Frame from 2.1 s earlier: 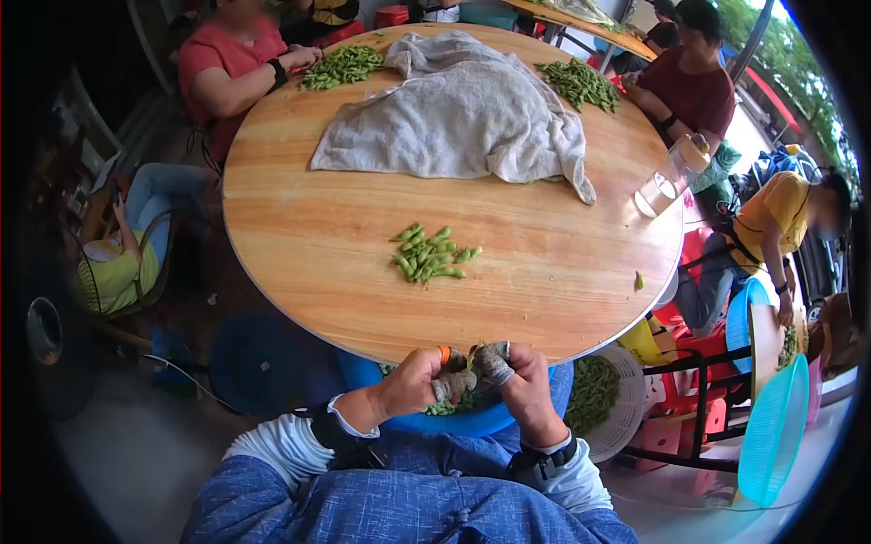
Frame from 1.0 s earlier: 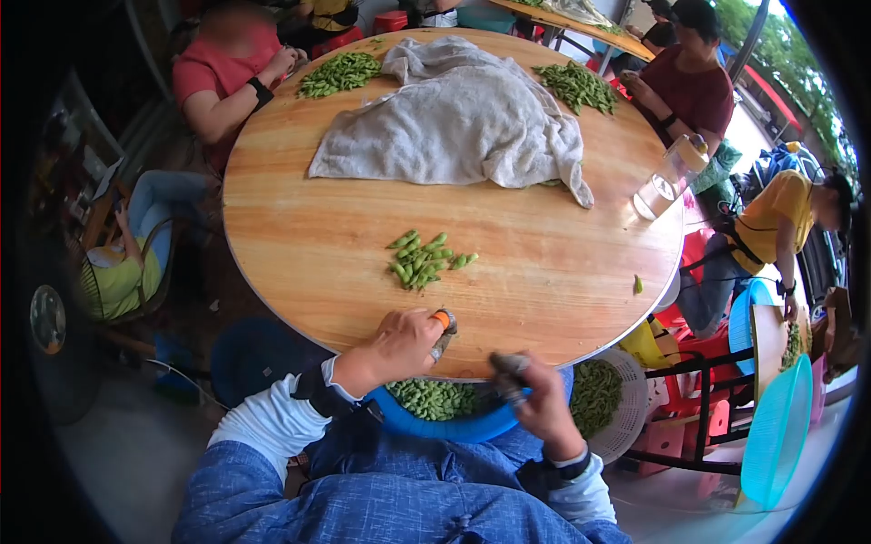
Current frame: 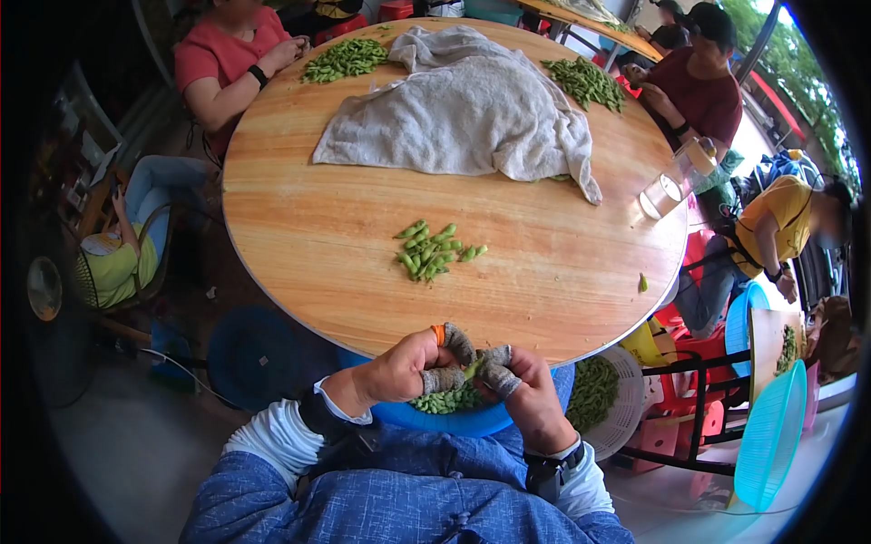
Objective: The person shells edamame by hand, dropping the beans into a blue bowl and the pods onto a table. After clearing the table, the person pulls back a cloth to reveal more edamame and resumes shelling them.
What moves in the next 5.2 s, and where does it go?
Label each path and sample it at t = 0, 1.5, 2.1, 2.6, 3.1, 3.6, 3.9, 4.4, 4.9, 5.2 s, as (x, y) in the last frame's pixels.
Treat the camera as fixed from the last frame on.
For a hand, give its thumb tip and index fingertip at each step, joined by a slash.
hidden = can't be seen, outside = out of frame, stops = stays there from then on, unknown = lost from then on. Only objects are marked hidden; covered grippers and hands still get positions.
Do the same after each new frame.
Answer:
green edamame pod: (471, 369) (475, 351) (463, 357) (460, 343) (561, 320) (571, 317) stops
green edamame pod: hidden hidden hidden hidden hidden (422, 276) (442, 303) (468, 346) (468, 350) (467, 355)
left hand: (466, 378)/(474, 359) (463, 361)/(469, 348) (451, 344)/(463, 351) (459, 358)/(467, 353) (414, 304)/(410, 298) (411, 278)/(403, 272) (440, 317)/(438, 306) (458, 350)/(456, 347) (459, 352)/(456, 353) (443, 368)/(454, 343)
right hand: (487, 367)/(476, 368) (490, 355)/(480, 343) (469, 370)/(469, 352) (472, 360)/(464, 348) (570, 327)/(593, 302) (495, 346)/(493, 329) (476, 344)/(469, 323) (486, 353)/(473, 352) (479, 349)/(471, 345) (478, 352)/(469, 345)

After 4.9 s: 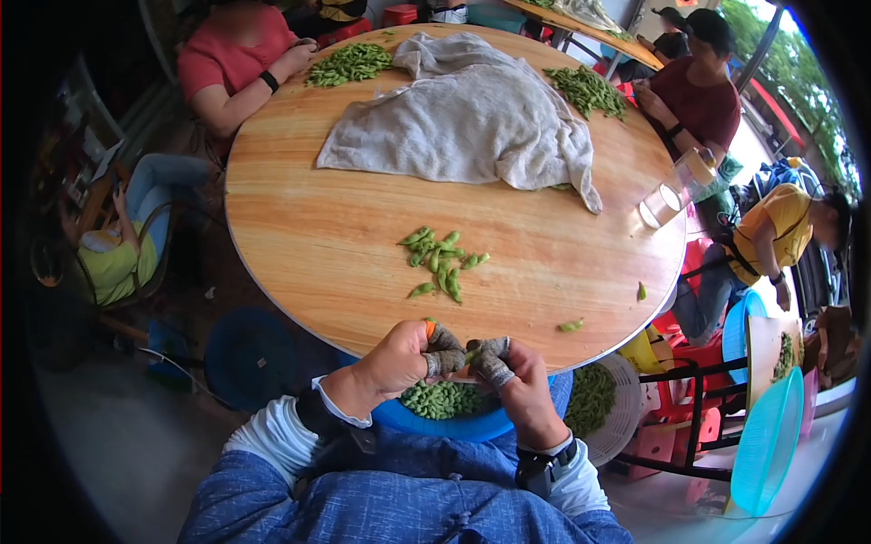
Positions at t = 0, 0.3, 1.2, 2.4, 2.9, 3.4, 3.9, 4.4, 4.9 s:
green edamame pod: (471, 356) (470, 361) (475, 361) (479, 362) (459, 371) (457, 369) (459, 363) (563, 337) (566, 347)
green edamame pod: (434, 331) (434, 328) (434, 328) (434, 328) (434, 328) (434, 328) (434, 328) (437, 334) (471, 352)
left hand: (462, 359)/(458, 359) (445, 374)/(457, 349) (457, 373)/(475, 335) (469, 381)/(470, 370) (451, 354)/(461, 371) (456, 364)/(468, 369) (453, 376)/(463, 367) (430, 342)/(434, 325) (463, 358)/(461, 365)
right hand: (482, 356)/(474, 352) (480, 358)/(471, 352) (486, 365)/(473, 358) (486, 373)/(475, 362) (478, 374)/(476, 366) (480, 380)/(474, 364) (473, 376)/(471, 367) (571, 342)/(579, 327) (488, 362)/(480, 343)

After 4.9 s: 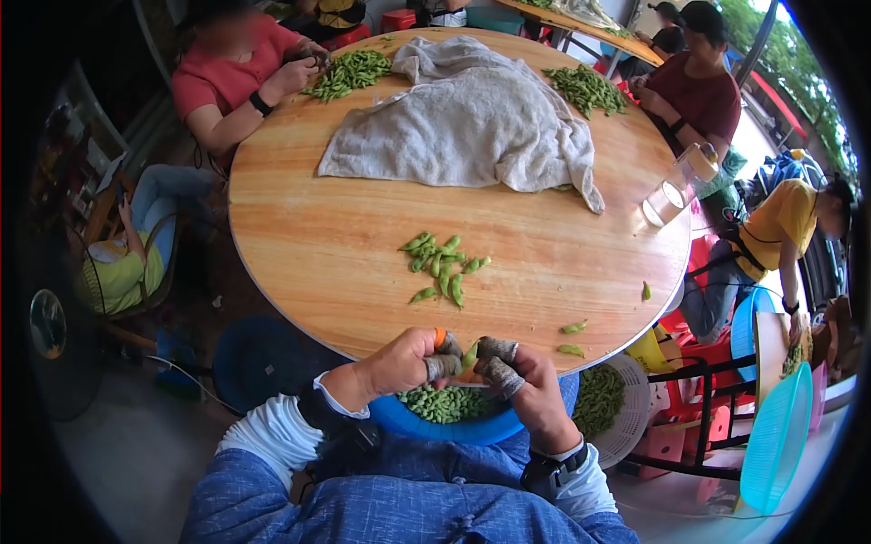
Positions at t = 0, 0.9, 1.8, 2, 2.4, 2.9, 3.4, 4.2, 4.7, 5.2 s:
green edamame pod: (471, 356) (464, 349) (467, 367) (467, 367) (467, 360) (483, 372) (473, 369) (479, 345) (475, 341) (465, 295)
left hand: (464, 363)/(461, 369) (464, 352)/(465, 367) (463, 370)/(458, 374) (463, 371)/(458, 375) (463, 378)/(462, 372) (465, 375)/(471, 362) (466, 384)/(462, 370) (453, 350)/(462, 340) (449, 366)/(457, 345) (444, 305)/(454, 305)
right hand: (489, 366)/(481, 347) (477, 363)/(475, 342) (484, 375)/(474, 374) (481, 373)/(474, 372) (475, 364)/(470, 358) (490, 378)/(485, 367) (483, 383)/(479, 371) (507, 341)/(500, 337) (484, 351)/(479, 350) (472, 312)/(467, 300)

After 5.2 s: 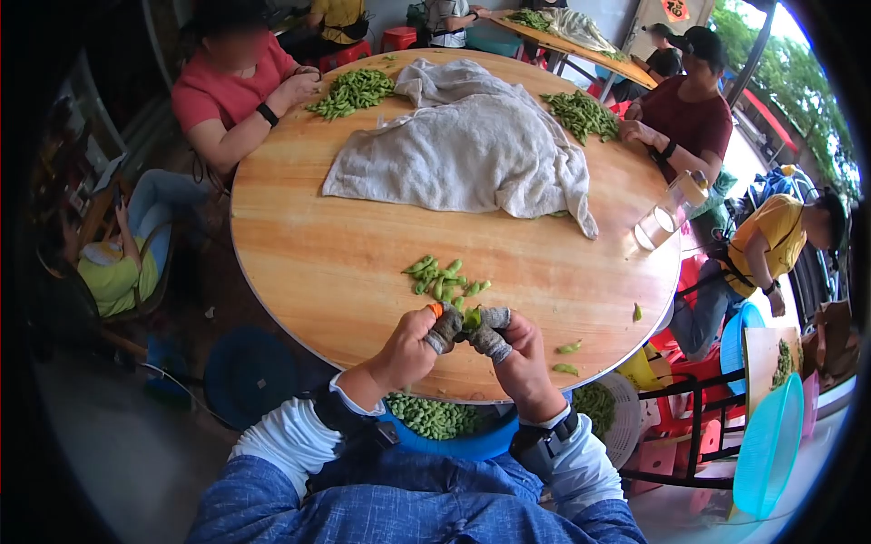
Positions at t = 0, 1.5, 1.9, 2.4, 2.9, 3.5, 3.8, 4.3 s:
green edamame pod: (472, 318) (539, 303) stops
green edamame pod: hidden (430, 314) (433, 321) (472, 364) (478, 359) (474, 371) stops
left hand: (450, 327)/(460, 327) (436, 314)/(427, 301) (427, 318)/(423, 310) (462, 369)/(465, 356) (448, 382)/(460, 357) (449, 381)/(456, 364) (460, 383)/(458, 372) (461, 385)/(464, 369)
right hand: (478, 334)/(473, 323) (490, 355)/(490, 342) (560, 350)/(556, 334) (486, 367)/(482, 351) (491, 369)/(478, 371) (482, 375)/(471, 373) (479, 377)/(470, 369) (489, 377)/(476, 375)

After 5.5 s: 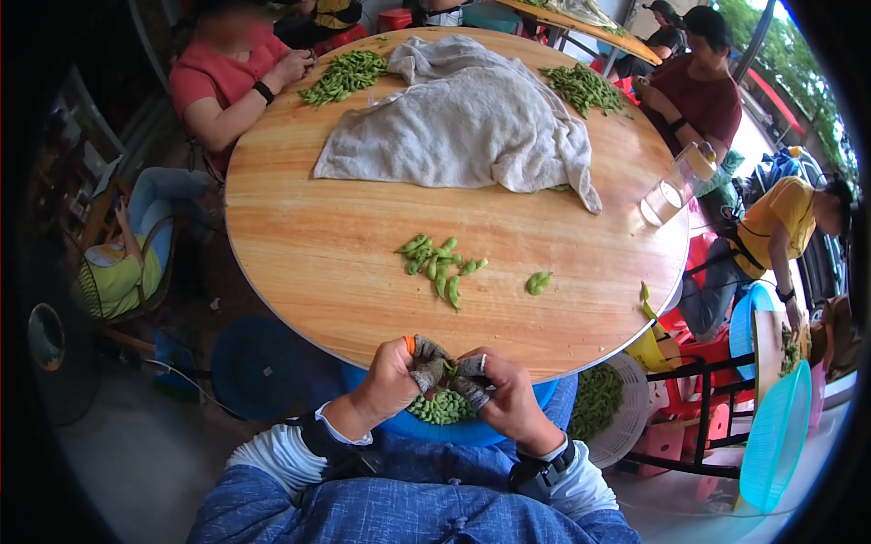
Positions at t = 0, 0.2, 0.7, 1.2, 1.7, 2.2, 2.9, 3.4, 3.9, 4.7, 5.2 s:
green edamame pod: (450, 369) (483, 369) (529, 356) (570, 344) stops
green edamame pod: hidden hidden hidden (480, 346) (484, 356) (479, 373) (473, 356) (477, 359) (472, 361) (469, 358) (474, 348)
green edamame pod: (453, 292) (453, 292) (457, 298) (421, 304) stops
left hand: (446, 366)/(448, 364) (451, 395)/(457, 388) (447, 292)/(456, 284) (473, 347)/(471, 339) (474, 367)/(469, 374) (467, 381)/(467, 385) (460, 353)/(470, 361) (463, 376)/(467, 362) (454, 356)/(459, 372) (465, 371)/(461, 356) (466, 360)/(471, 349)
right hand: (462, 384)/(456, 376) (497, 373)/(493, 359) (553, 355)/(553, 341) (500, 345)/(489, 329) (503, 363)/(487, 353) (495, 375)/(482, 366) (486, 370)/(479, 356) (489, 364)/(480, 352) (485, 374)/(475, 360) (473, 371)/(470, 362) (477, 362)/(474, 353)

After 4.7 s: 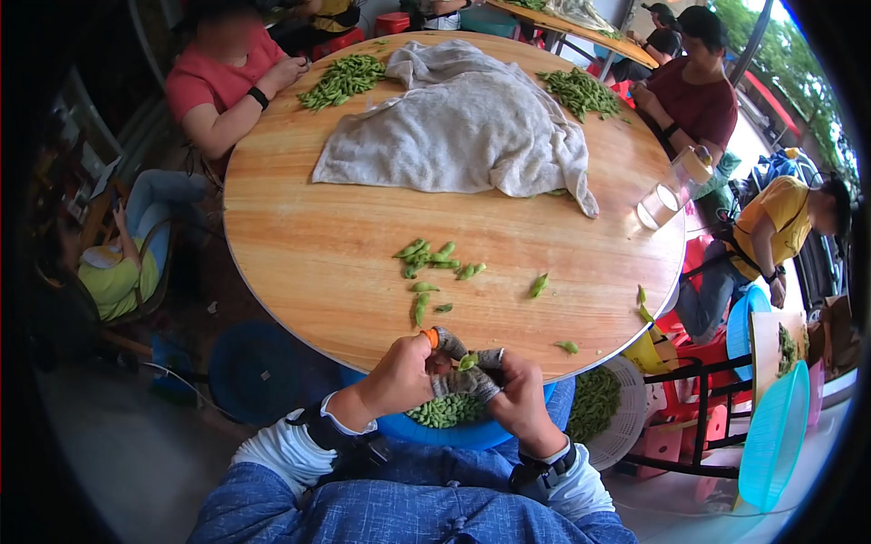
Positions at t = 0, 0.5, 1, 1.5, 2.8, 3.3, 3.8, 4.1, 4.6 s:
green edamame pod: (468, 362) (473, 351) (481, 349) (481, 350) (480, 350) (465, 360) (454, 375) (499, 356) (592, 350)
left hand: (464, 374)/(460, 360) (465, 364)/(470, 353) (457, 359)/(463, 347) (463, 362)/(463, 371) (456, 376)/(460, 362) (450, 365)/(458, 365) (450, 356)/(454, 359) (454, 391)/(463, 383) (413, 343)/(431, 331)
right hand: (472, 375)/(469, 365) (477, 366)/(473, 356) (484, 361)/(479, 358) (487, 368)/(477, 367) (482, 371)/(473, 362) (473, 381)/(470, 373) (472, 379)/(470, 371) (515, 362)/(511, 352) (491, 347)/(483, 326)

